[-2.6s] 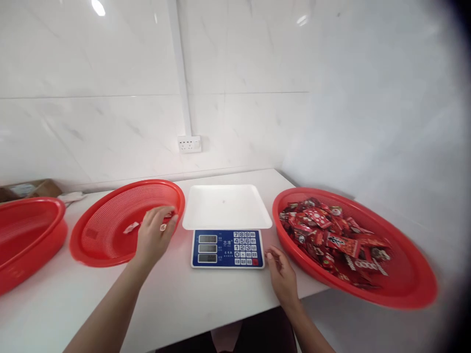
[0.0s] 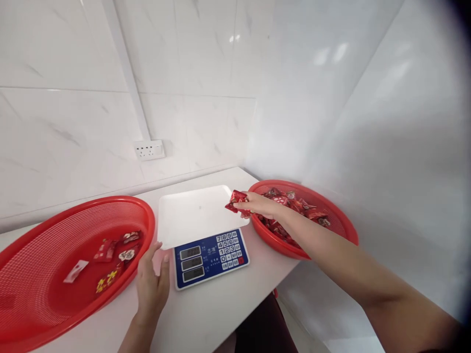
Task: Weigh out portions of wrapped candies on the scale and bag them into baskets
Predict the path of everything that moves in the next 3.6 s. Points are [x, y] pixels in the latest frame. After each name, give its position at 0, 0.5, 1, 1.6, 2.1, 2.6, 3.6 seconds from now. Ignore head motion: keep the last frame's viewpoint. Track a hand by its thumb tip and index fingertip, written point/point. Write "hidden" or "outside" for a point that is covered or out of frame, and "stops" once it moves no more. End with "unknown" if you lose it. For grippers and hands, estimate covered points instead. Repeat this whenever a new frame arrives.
flat red candy packet with gold character: [233, 207] [184, 216] stops
red wrapped candy with white lettering: [240, 198] [210, 213] stops
right hand: [233, 204]/[232, 202] [218, 188]/[220, 181] [287, 216]/[279, 204] [292, 201]/[286, 187] [296, 233]/[292, 220] [286, 195]/[286, 187] unknown

